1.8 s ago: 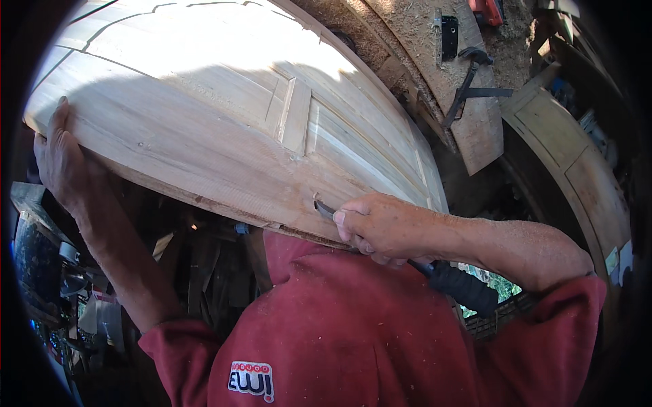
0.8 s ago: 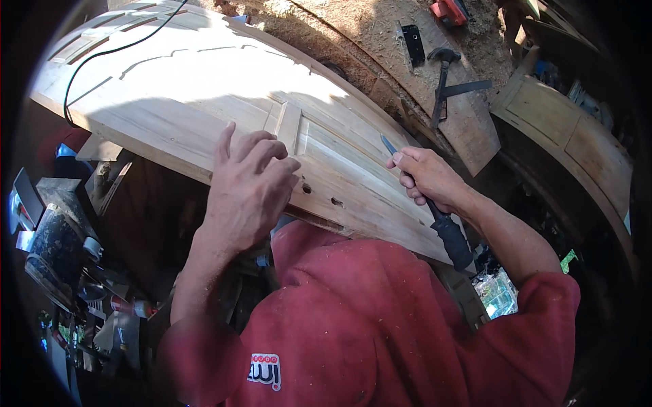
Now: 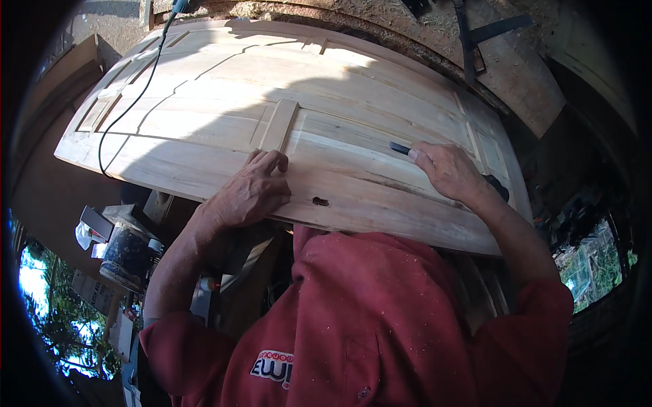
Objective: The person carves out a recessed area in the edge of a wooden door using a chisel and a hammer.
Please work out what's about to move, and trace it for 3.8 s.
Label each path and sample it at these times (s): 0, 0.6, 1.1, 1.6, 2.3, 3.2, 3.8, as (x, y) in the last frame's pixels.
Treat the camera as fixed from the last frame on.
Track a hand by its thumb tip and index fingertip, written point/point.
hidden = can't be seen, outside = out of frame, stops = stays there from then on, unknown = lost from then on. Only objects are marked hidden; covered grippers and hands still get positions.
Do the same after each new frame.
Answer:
chisel with black wrapped handle: (450, 170) (358, 85) (298, 109) (318, 92) (245, 155) (236, 194) (236, 205)
left hand: (284, 201)/(285, 194) (375, 69)/(360, 47) (306, 63)/(309, 56) (309, 46)/(313, 52) (194, 135)/(227, 119) (181, 203)/(213, 170) (187, 218)/(213, 180)
right hand: (414, 154)/(417, 154) (348, 150)/(351, 143) (365, 157)/(365, 123) (340, 166)/(351, 155) (306, 199)/(321, 180) (480, 2)/(491, 3) (485, 10)/(498, 11)

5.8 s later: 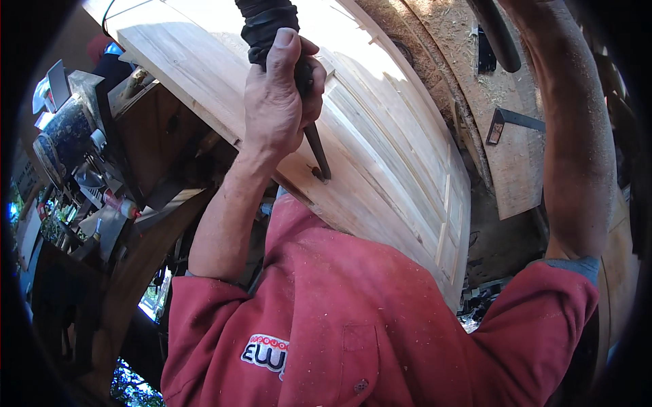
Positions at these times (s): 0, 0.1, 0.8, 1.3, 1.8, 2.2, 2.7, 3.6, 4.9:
chisel with black wrapped handle: (293, 81) (326, 77) (301, 75) (286, 81) (239, 116) (235, 117) (275, 88) (281, 86) (321, 79)
claw hammer: (487, 15) (489, 16) (509, 24) (500, 22) (514, 9) (117, 26) outside (502, 37) hidden
left hand: (282, 29)/(316, 49) (327, 17)/(348, 47) (275, 14)/(318, 34) (270, 31)/(307, 45) (244, 117)/(269, 77) (237, 91)/(268, 77) (256, 43)/(295, 54) (253, 38)/(298, 47) (332, 24)/(355, 51)

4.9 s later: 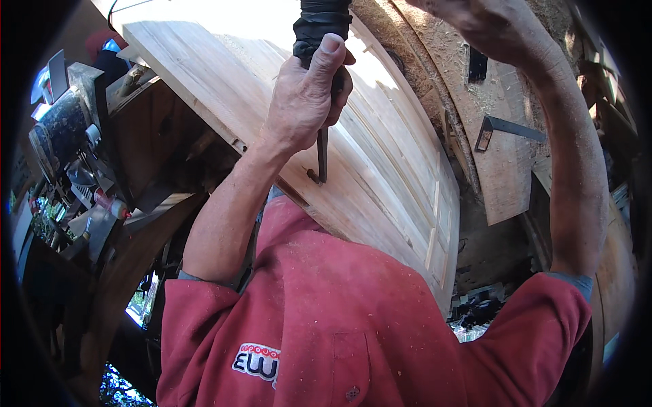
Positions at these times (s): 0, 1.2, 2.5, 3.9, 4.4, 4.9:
chisel with black wrapped handle: (323, 81) (380, 88) (406, 130) (309, 84) (325, 87) (326, 88)
claw hammer: hidden (515, 65) (507, 125) (495, 157) (497, 149) (497, 141)
left hand: (338, 30)/(355, 57) (398, 38)/(404, 83) (437, 89)/(431, 140) (293, 26)/(321, 46) (320, 31)/(345, 60) (328, 29)/(347, 59)
right hand: outside (469, 26)/(468, 16) (487, 112)/(486, 95) (483, 141)/(486, 127) (486, 131)/(495, 110) (484, 122)/(491, 100)

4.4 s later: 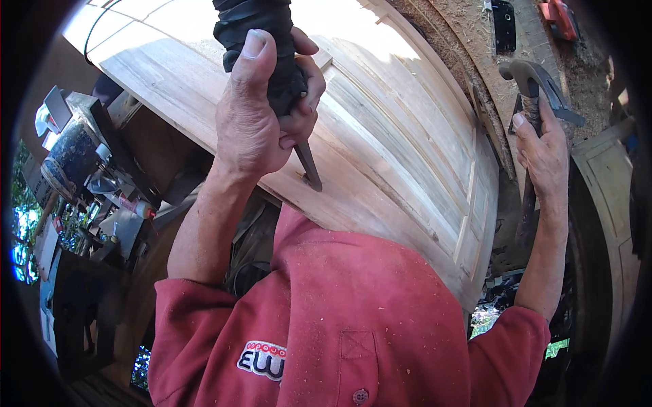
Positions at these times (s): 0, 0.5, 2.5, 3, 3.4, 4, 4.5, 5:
chisel with black wrapped handle: (281, 92) (284, 92) (275, 92) (321, 103) (374, 146) (304, 77) (275, 92) (277, 85)
claw hammer: (531, 137) (531, 128) hidden (500, 18) (512, 123) (572, 156) (555, 151) (552, 147)
left hand: (246, 28)/(309, 47) (257, 22)/(313, 46) (250, 62)/(314, 65) (347, 152)/(359, 101) (412, 194)/(399, 127) (346, 96)/(310, 38) (322, 98)/(300, 75) (320, 94)/(304, 73)
right hand: (517, 115)/(526, 87) (513, 104)/(521, 75) unknown

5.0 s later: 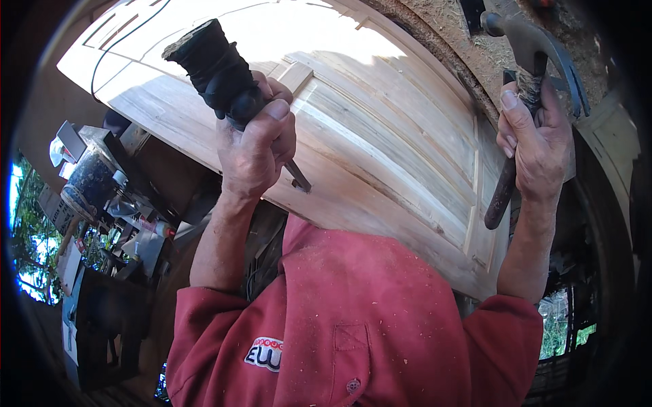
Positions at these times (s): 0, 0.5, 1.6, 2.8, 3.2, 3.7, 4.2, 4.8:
chisel with black wrapped handle: (244, 107) (255, 108) (272, 103) (265, 111) (317, 109) (339, 129) (191, 91) (166, 82)
claw hammer: (526, 112) (527, 112) (616, 195) (569, 129) (432, 83) (611, 141) (498, 151) (486, 80)
left hand: (279, 108)/(267, 93) (293, 112)/(282, 98) (317, 112)/(301, 87) (298, 114)/(286, 90) (340, 121)/(332, 104) (360, 151)/(355, 113) (232, 75)/(229, 53) (142, 90)/(189, 21)

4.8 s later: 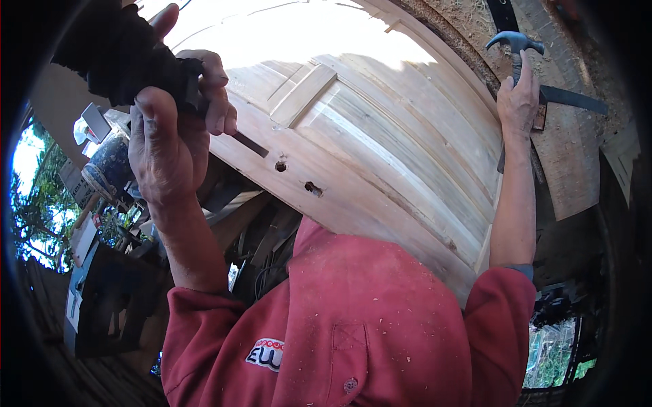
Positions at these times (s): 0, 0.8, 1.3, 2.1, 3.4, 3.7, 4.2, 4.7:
chisel with black wrapped handle: (171, 86) (290, 140) (355, 160) (383, 174) (382, 191) (379, 206) (382, 202) (383, 173)
claw hammer: (513, 94) (515, 68) stops
left hand: (143, 98)/(198, 24) (287, 150)/(291, 93) (377, 166)/(382, 126) (383, 194)/(381, 161) (379, 211)/(379, 186) (374, 221)/(377, 199) (376, 221)/(385, 191) (376, 205)/(379, 162)
right hand: (511, 77)/(522, 52) (432, 89)/(424, 25) (391, 165)/(390, 134) (400, 175)/(400, 163) (396, 196)/(400, 187) (390, 211)/(395, 201) (393, 207)/(400, 200) (400, 176)/(408, 163)

